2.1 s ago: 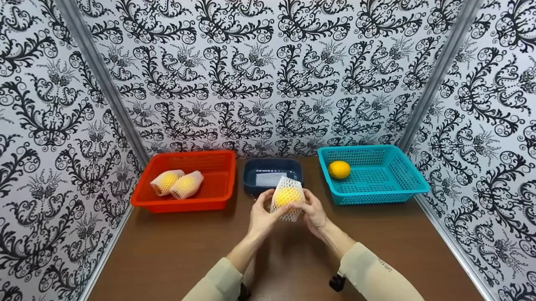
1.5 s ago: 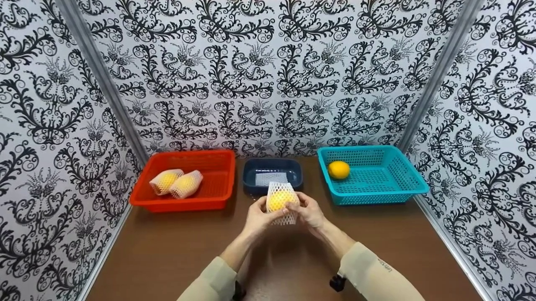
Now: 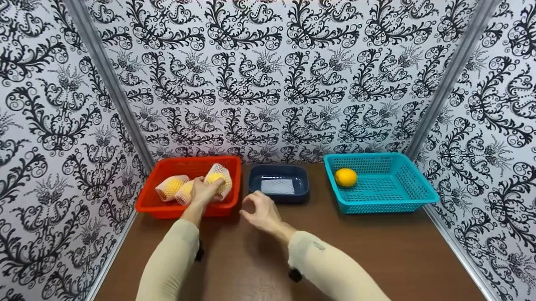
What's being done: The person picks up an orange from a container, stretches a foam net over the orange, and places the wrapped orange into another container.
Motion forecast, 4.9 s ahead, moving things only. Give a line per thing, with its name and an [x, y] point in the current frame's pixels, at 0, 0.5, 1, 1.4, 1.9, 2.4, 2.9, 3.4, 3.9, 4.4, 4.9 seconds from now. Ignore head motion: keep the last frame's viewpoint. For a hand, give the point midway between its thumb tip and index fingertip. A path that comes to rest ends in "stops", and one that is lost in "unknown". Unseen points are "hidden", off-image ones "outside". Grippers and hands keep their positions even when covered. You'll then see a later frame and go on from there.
orange in white foam net: [218, 181] [217, 187] [217, 188] [216, 188] [216, 188] [213, 193] stops
left hand: [216, 182] [218, 188] [218, 191] [214, 191] [214, 193] [232, 195] [256, 199] [286, 207] [329, 206] [348, 206] [343, 203]
right hand: [244, 210] [236, 210] [233, 207] [233, 210] [239, 209] [263, 205] [290, 199] [331, 182] [353, 176] [354, 178] [344, 180]

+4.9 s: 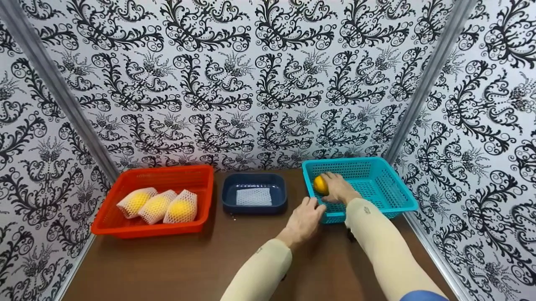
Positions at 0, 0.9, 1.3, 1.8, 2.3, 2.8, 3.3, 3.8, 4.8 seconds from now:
orange: [322, 184] [326, 184] [327, 177] [298, 203] [276, 234] [272, 242] stops
left hand: [321, 215] [321, 217] [312, 211] [293, 215] [276, 238] [272, 247] [267, 245] [254, 213] [248, 193]
right hand: [323, 188] [326, 186] [326, 178] [297, 206] [277, 234] [271, 243] stops

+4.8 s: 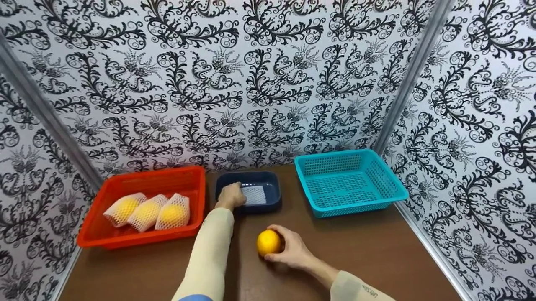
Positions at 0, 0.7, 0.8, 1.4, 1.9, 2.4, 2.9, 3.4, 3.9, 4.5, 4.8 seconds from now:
orange: [269, 242] [269, 240] [268, 241] [266, 243] [255, 247] [252, 247] stops
white foam net sleeve: [251, 195] [251, 186] [248, 185] [240, 196] [237, 203] [236, 213] [238, 218] [250, 226] [255, 223] [251, 226] [251, 227]
left hand: [242, 193] [240, 189] [239, 186] [233, 198] [229, 205] [231, 213] [232, 218] [243, 223] [258, 227] [243, 221] [242, 223]
right hand: [268, 244] [268, 243] [268, 242] [270, 242] [256, 248] [252, 247] [260, 227] [265, 223] [259, 220] [262, 220] [264, 222]

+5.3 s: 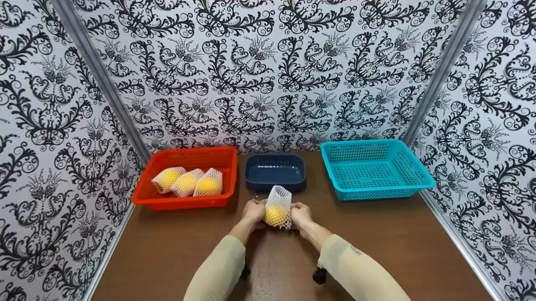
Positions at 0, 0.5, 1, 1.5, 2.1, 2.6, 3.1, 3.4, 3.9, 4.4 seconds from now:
orange: [276, 215] [276, 205] [275, 198] [274, 200] [288, 200] [286, 199] [282, 197] [264, 194] [219, 165] [204, 158]
white foam net sleeve: [278, 208] [275, 201] [275, 196] [274, 200] [288, 200] [286, 198] [282, 198] [264, 194] [220, 164] [204, 159]
left hand: [265, 206] [267, 201] [273, 200] [266, 199] [280, 196] [278, 197] [280, 200] [263, 195] [218, 165] [199, 157]
right hand: [289, 209] [291, 198] [290, 195] [286, 195] [291, 201] [293, 199] [289, 197] [273, 195] [244, 192] [232, 197]

